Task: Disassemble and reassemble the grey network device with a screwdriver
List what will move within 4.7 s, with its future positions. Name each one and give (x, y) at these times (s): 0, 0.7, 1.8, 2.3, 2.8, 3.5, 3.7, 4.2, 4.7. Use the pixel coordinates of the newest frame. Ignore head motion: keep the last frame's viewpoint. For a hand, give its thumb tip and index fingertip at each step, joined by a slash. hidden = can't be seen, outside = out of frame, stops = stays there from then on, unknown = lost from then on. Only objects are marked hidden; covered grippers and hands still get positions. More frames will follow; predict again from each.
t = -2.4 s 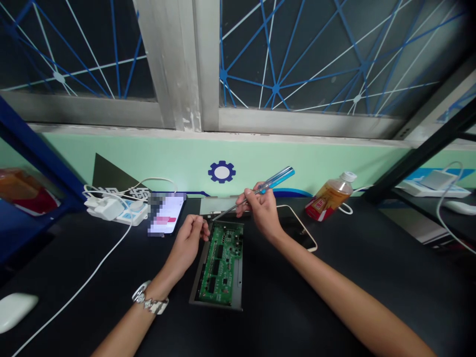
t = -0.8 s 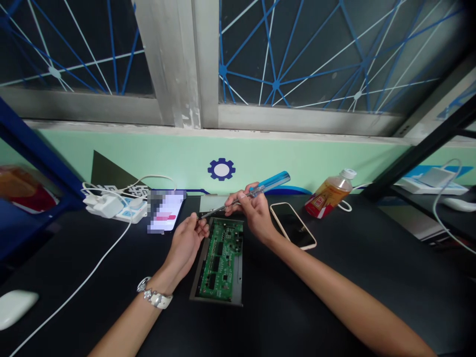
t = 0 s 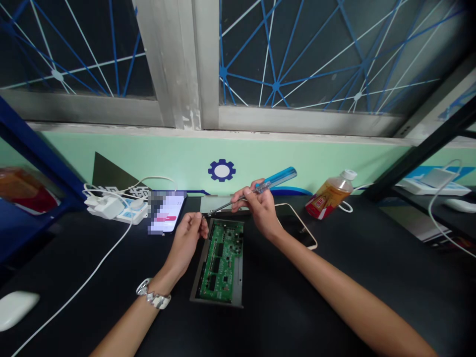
blue-handled screwdriver: (253, 192) (257, 188) (258, 185) (258, 181) (227, 185) (224, 187) stops
network device chassis with green circuit board: (219, 263) (219, 263) (219, 263) (222, 263) (239, 261) stops
left hand: (204, 214)/(204, 221) (218, 232)/(216, 230) (218, 229)/(220, 229) (212, 237)/(221, 218) (219, 237)/(222, 220) (219, 236)/(223, 220) (224, 220)/(223, 210) (226, 213)/(228, 211) (227, 215)/(229, 208)
right hand: (247, 189)/(254, 190) (251, 184)/(258, 186) (249, 185)/(255, 186) (249, 179)/(250, 181) (218, 191)/(220, 187) (217, 194)/(217, 189) (215, 194)/(215, 189) (216, 198)/(218, 196) (221, 203)/(218, 204)

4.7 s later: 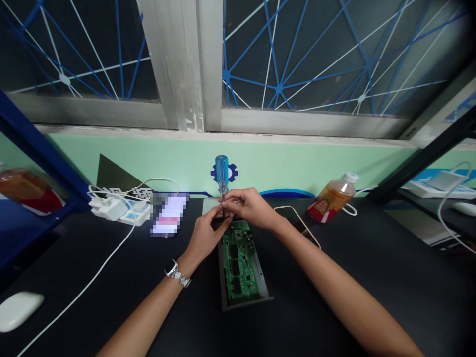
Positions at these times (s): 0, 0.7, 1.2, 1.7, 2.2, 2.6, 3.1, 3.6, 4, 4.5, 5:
blue-handled screwdriver: (223, 190) (226, 189) (224, 190) (226, 191) (225, 191) (223, 190) (219, 193) (222, 192) (253, 183) (280, 274) (288, 295)
grey metal device cover: (213, 205) (213, 205) (213, 205) (213, 205) (213, 205) (213, 205) (213, 205) (213, 205) (213, 205) (213, 205) (224, 210)
left hand: (230, 217)/(231, 210) (226, 216)/(231, 215) (232, 217)/(226, 213) (228, 217)/(231, 216) (229, 217)/(228, 215) (228, 217)/(230, 214) (225, 226)/(228, 216) (218, 232)/(228, 220) (219, 228)/(225, 217) (224, 248)/(218, 247) (222, 247)/(218, 247)
right hand: (223, 206)/(221, 207) (222, 207)/(220, 202) (222, 206)/(225, 204) (219, 205)/(222, 198) (221, 204)/(226, 206) (223, 195)/(221, 189) (217, 196)/(227, 194) (220, 194)/(229, 193) (254, 172)/(265, 178) (266, 243)/(279, 248) (239, 217)/(235, 214)

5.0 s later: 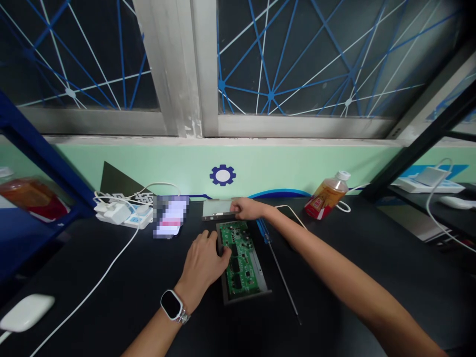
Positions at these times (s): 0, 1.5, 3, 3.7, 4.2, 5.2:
blue-handled screwdriver: (277, 264) (277, 264) (277, 264) (277, 265) (276, 228) (288, 219)
network device chassis with green circuit board: (242, 260) (238, 242) (229, 231) (228, 225) stops
grey metal device cover: (223, 209) (238, 235) (229, 239) (228, 232) stops
left hand: (223, 246)/(219, 246) (223, 229)/(213, 212) (192, 230)/(194, 232) (216, 228)/(217, 228) (221, 226)/(222, 227) (227, 229)/(229, 230)
right hand: (239, 217)/(234, 214) (255, 228)/(247, 233) (254, 247)/(233, 232) (258, 236)/(258, 228) (268, 225)/(274, 231) (276, 220)/(273, 223)

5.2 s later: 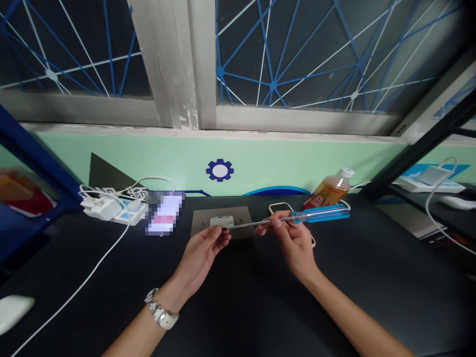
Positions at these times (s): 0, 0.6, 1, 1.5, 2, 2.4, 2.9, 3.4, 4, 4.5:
blue-handled screwdriver: (289, 218) (276, 191) (252, 195) (253, 196) (250, 198) (252, 198) (250, 197) (249, 197) (243, 198) (251, 197)
left hand: (222, 228)/(225, 228) (241, 230)/(242, 221) (246, 229)/(246, 227) (245, 231)/(249, 229) (252, 229)/(249, 224) (247, 228)/(255, 227) (247, 228)/(244, 227) (248, 231)/(250, 223) (245, 228)/(250, 227) (248, 232)/(247, 224)
right hand: (276, 220)/(272, 222) (259, 206)/(253, 216) (245, 210)/(248, 221) (248, 215)/(239, 214) (239, 216)/(251, 220) (248, 217)/(236, 215) (236, 214)/(252, 217) (245, 215)/(243, 217) (244, 215)/(241, 219) (242, 216)/(245, 217)

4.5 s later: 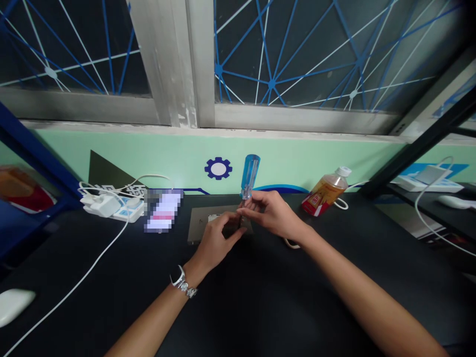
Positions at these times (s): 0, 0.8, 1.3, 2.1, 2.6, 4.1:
blue-handled screwdriver: (246, 193) (245, 194) (245, 194) (257, 191) (252, 204) (240, 171)
network device chassis with green circuit board: (220, 221) (220, 221) (220, 221) (220, 220) (216, 231) (221, 236)
grey metal device cover: (220, 228) (220, 228) (220, 228) (221, 225) (218, 235) (221, 240)
left hand: (245, 229)/(244, 221) (242, 227)/(247, 220) (241, 226)/(242, 224) (233, 233)/(229, 211) (232, 229)/(231, 209) (225, 221)/(228, 206)
right hand: (238, 213)/(241, 214) (239, 213)/(240, 214) (235, 213)/(245, 214) (253, 188)/(254, 195) (245, 203)/(251, 203) (235, 177)/(240, 178)

